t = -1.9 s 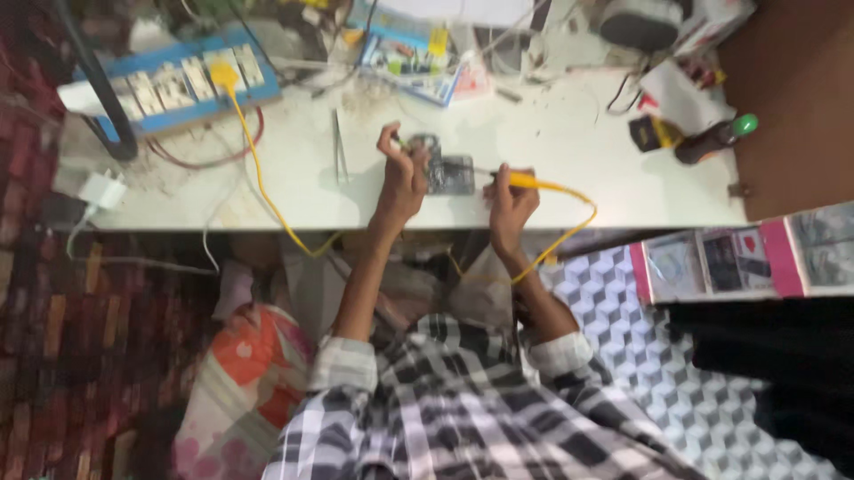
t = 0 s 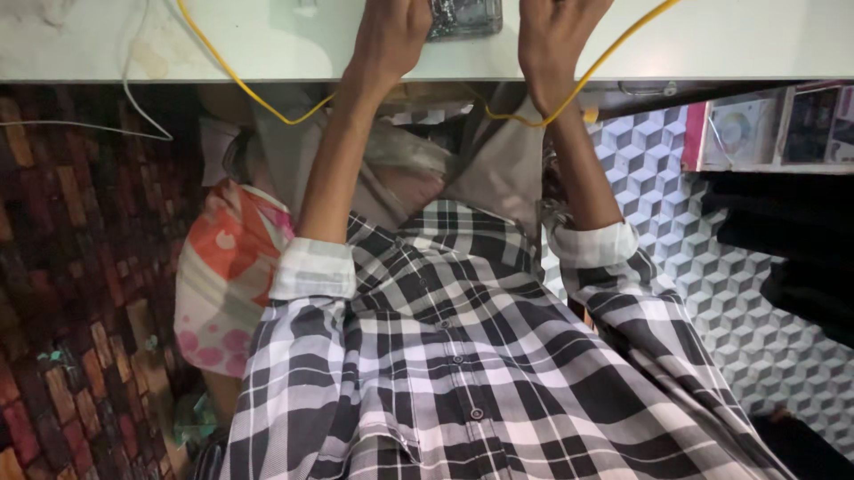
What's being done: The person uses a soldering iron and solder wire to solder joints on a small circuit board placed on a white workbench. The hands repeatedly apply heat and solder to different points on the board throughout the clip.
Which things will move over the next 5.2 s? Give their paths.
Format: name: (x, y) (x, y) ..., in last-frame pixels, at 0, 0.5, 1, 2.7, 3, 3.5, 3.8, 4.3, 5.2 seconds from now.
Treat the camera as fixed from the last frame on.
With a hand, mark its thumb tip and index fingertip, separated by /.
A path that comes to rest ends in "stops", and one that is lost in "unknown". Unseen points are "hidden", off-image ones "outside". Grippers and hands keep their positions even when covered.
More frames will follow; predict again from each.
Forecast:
yellow soldering iron: hidden hidden outside outside outside (609, 7) outside (605, 12) (589, 63)

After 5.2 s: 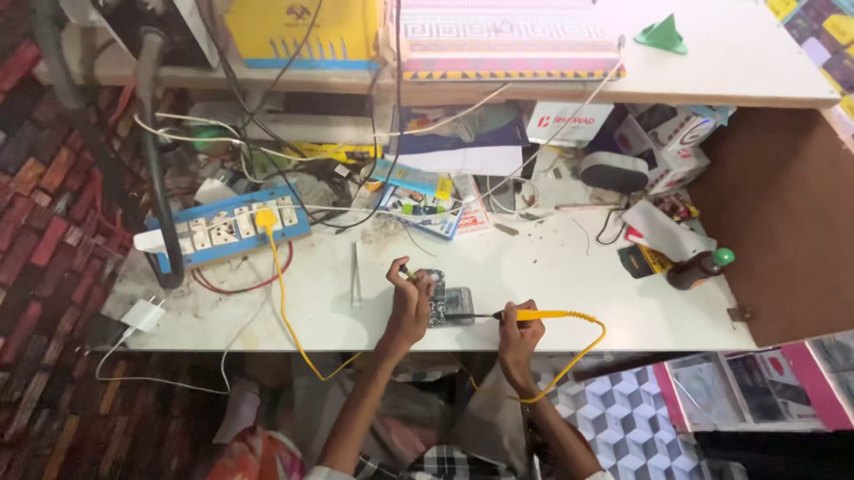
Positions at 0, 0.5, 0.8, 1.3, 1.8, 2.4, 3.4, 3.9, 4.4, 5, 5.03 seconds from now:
yellow soldering iron: (526, 315) (524, 304) (522, 308) (524, 294) (543, 284) (539, 293) (529, 284) (527, 287) stops
small green and black screwdriver: (408, 275) (414, 256) (411, 269) (417, 264) (410, 267) (402, 260) (401, 250) stops
left hand: (423, 272)/(412, 256) (426, 265)/(415, 247) (427, 271)/(413, 255) (431, 275)/(425, 258) (428, 275)/(410, 257) (421, 265)/(402, 247) (417, 257)/(405, 241) stops
right hand: (509, 296)/(509, 310) (509, 293)/(510, 303) (506, 293)/(510, 299) (508, 287)/(514, 291) (543, 275)/(536, 286) (532, 280)/(527, 282) (512, 273)/(513, 286) (512, 273)/(513, 286) (505, 273)/(509, 284) stops

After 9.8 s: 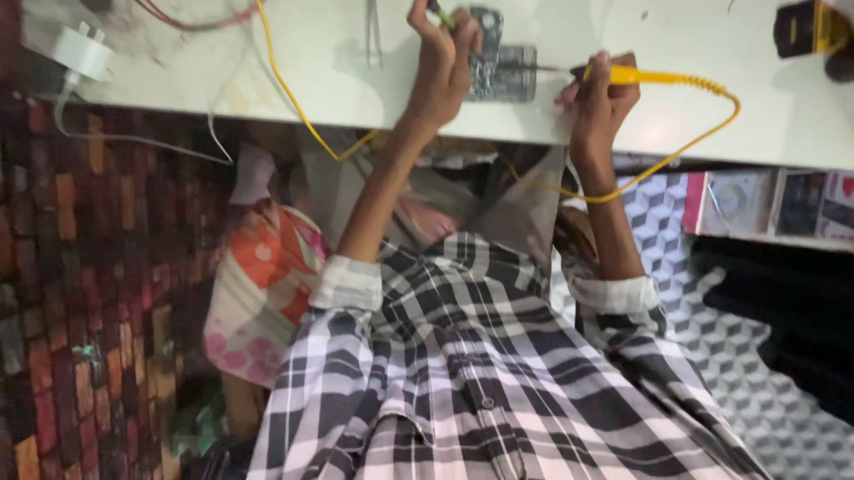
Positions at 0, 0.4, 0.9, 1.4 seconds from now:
left hand: (467, 31)/(449, 4) (473, 23)/(450, 9) (468, 27)/(465, 39) (468, 27)/(467, 42)

